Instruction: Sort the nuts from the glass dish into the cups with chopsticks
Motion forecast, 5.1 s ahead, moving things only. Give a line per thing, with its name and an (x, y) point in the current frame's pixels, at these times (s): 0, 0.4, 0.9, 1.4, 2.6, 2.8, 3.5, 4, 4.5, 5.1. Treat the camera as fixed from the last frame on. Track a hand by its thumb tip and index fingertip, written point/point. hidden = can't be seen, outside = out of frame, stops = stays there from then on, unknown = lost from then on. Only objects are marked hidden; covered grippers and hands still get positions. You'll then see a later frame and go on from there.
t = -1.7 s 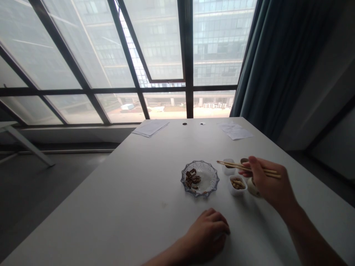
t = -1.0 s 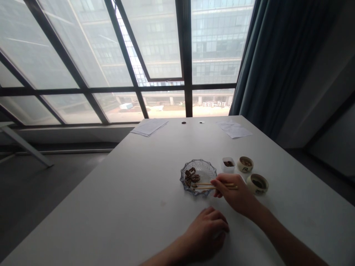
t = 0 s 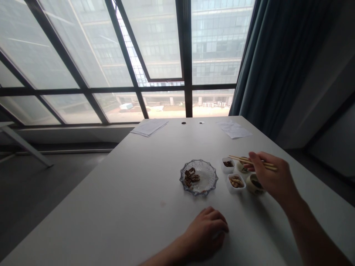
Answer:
pair of wooden chopsticks: (253, 162) (223, 181) (215, 186) (254, 163) (217, 182) (233, 173) (235, 171) (221, 180) (215, 185) (217, 184)
small dark nut: hidden hidden (191, 184) (230, 156) hidden hidden hidden hidden hidden hidden
small dark nut: hidden hidden hidden hidden (197, 178) (207, 163) hidden hidden hidden hidden
right hand: (247, 153)/(249, 164) (220, 172)/(220, 184) (212, 176)/(212, 192) (249, 154)/(249, 165) (215, 174)/(218, 189) (231, 165)/(229, 176) (231, 164)/(231, 174) (218, 172)/(220, 186) (211, 177)/(212, 190) (214, 174)/(213, 185)

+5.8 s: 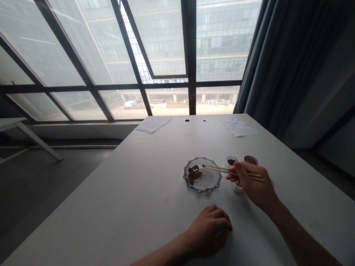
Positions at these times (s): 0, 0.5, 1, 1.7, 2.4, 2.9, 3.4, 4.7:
pair of wooden chopsticks: (234, 172) (260, 159) (219, 179) (243, 167) (229, 178) (225, 178) (260, 161) (222, 179)
small dark nut: hidden hidden hidden (204, 180) (204, 180) (204, 179) (232, 157) hidden
right hand: (233, 163)/(230, 172) (256, 149)/(254, 158) (215, 175)/(220, 187) (242, 157)/(238, 165) (223, 174)/(227, 183) (221, 168)/(223, 182) (259, 149)/(255, 160) (217, 174)/(220, 185)

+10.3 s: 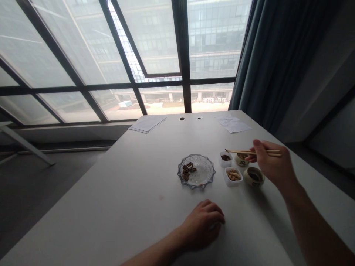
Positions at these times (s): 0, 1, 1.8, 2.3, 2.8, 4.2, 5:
pair of wooden chopsticks: (254, 153) (214, 170) (218, 169) (214, 171) (235, 158) (223, 167) (218, 167)
small dark nut: hidden hidden hidden (193, 173) (206, 154) hidden hidden
right hand: (251, 141)/(250, 151) (213, 164)/(214, 173) (218, 158)/(216, 168) (214, 162)/(214, 171) (239, 147)/(234, 158) (225, 155)/(222, 164) (219, 159)/(217, 167)

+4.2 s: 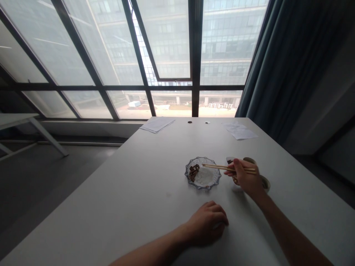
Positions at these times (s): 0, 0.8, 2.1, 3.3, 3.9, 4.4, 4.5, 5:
pair of wooden chopsticks: (230, 169) (226, 170) (218, 175) (232, 169) (220, 172) (217, 173) (218, 173) (221, 173)
right hand: (233, 159)/(229, 167) (227, 162)/(224, 170) (217, 169)/(215, 175) (229, 161)/(228, 170) (219, 166)/(217, 173) (216, 169)/(214, 176) (217, 168)/(215, 176) (219, 166)/(219, 175)

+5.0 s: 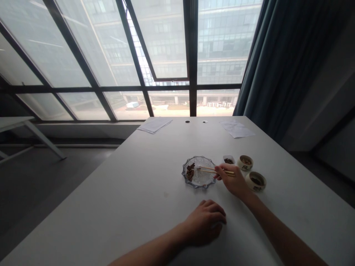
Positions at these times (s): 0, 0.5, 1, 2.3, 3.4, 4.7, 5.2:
pair of wooden chopsticks: (217, 171) (221, 169) (219, 170) (227, 166) (218, 169) (231, 168) (221, 176)
small dark nut: hidden hidden hidden hidden (195, 168) (203, 173) (203, 173)
right hand: (215, 165)/(216, 174) (223, 160)/(219, 169) (219, 162)/(217, 172) (226, 159)/(224, 168) (218, 161)/(217, 169) (226, 160)/(227, 168) (216, 171)/(221, 182)

